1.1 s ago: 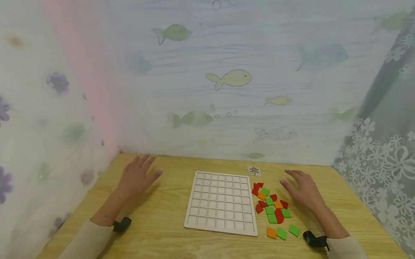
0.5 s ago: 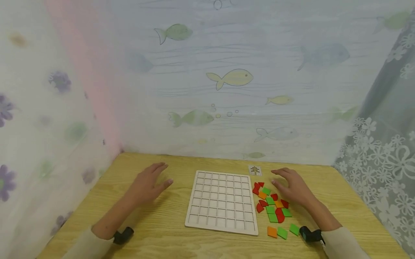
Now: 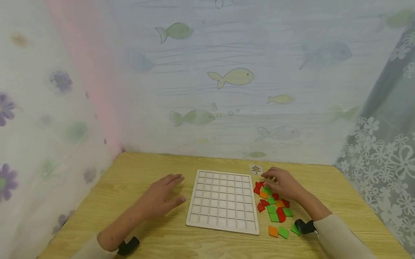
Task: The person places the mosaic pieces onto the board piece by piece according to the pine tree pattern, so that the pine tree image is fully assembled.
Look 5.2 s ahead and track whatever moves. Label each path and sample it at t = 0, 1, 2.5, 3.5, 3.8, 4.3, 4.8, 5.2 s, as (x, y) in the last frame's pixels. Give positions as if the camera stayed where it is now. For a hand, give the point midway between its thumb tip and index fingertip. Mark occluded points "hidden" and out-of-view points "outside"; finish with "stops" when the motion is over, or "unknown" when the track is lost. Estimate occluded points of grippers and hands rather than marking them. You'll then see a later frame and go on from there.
red triangle mosaic tile: (262, 183) (261, 183) (239, 174) (223, 176) stops
left hand: (183, 187) (193, 206) unknown
right hand: (260, 181) (259, 184) (236, 173) (220, 174) (219, 175) (220, 175) (230, 173) (242, 176)

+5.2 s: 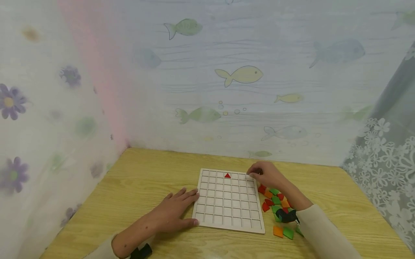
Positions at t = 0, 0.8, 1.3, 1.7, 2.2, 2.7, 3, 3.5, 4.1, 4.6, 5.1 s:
red trapezoid mosaic tile: (263, 186) (263, 186) (264, 186) (265, 186) (266, 185) (262, 181) (257, 179) (249, 179) (238, 179) (235, 181) (235, 181)
right hand: (247, 174) (259, 183) (261, 186) (262, 188) (263, 186) (258, 179) (253, 178) (246, 177) (236, 176) (233, 178) (232, 179)

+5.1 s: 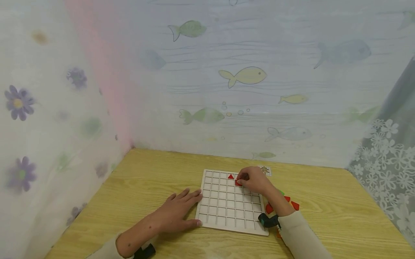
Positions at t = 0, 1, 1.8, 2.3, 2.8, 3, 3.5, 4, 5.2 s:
red trapezoid mosaic tile: hidden hidden (264, 191) (264, 189) (264, 190) (264, 190) (252, 184) (240, 182) (220, 168)
right hand: (236, 181) (256, 185) (261, 193) (259, 191) (260, 192) (260, 191) (250, 183) (237, 180) (219, 165)

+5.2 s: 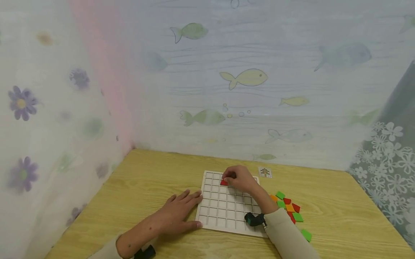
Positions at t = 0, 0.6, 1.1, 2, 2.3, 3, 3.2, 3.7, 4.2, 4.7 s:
green square mosaic tile: (280, 195) (280, 195) (280, 195) (280, 195) (280, 195) (282, 198) (282, 198) (279, 195) (262, 183) (247, 179)
right hand: (222, 179) (222, 182) (234, 185) (264, 189) (273, 189) (280, 199) (280, 200) (277, 194) (261, 182) (246, 178)

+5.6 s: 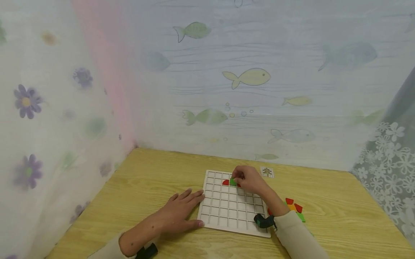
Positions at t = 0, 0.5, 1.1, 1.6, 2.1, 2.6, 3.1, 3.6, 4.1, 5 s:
red trapezoid mosaic tile: (272, 211) (272, 211) (272, 211) (272, 211) (272, 211) (271, 209) (272, 210) (267, 202) (260, 194) (250, 189)
right hand: (232, 179) (231, 180) (235, 180) (247, 187) (260, 198) (264, 208) (265, 211) (263, 202) (257, 194) (247, 188)

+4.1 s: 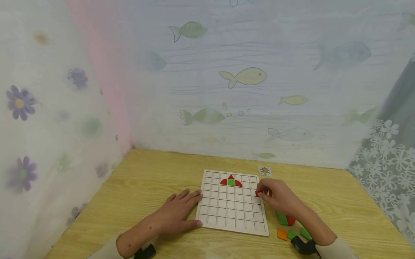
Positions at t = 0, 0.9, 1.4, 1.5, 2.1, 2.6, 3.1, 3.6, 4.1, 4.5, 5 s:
red trapezoid mosaic tile: (258, 194) (248, 189) (247, 192) (247, 192) (247, 194) (247, 194) (247, 194) (247, 194) (247, 194) (247, 194) hidden
red trapezoid mosaic tile: hidden hidden hidden hidden hidden (274, 206) (274, 206) (273, 207) (269, 205) (256, 198) (239, 193)
right hand: (256, 194) (246, 188) (245, 191) (245, 191) (257, 197) (270, 208) (270, 208) (269, 209) (264, 207) (253, 199) (237, 191)

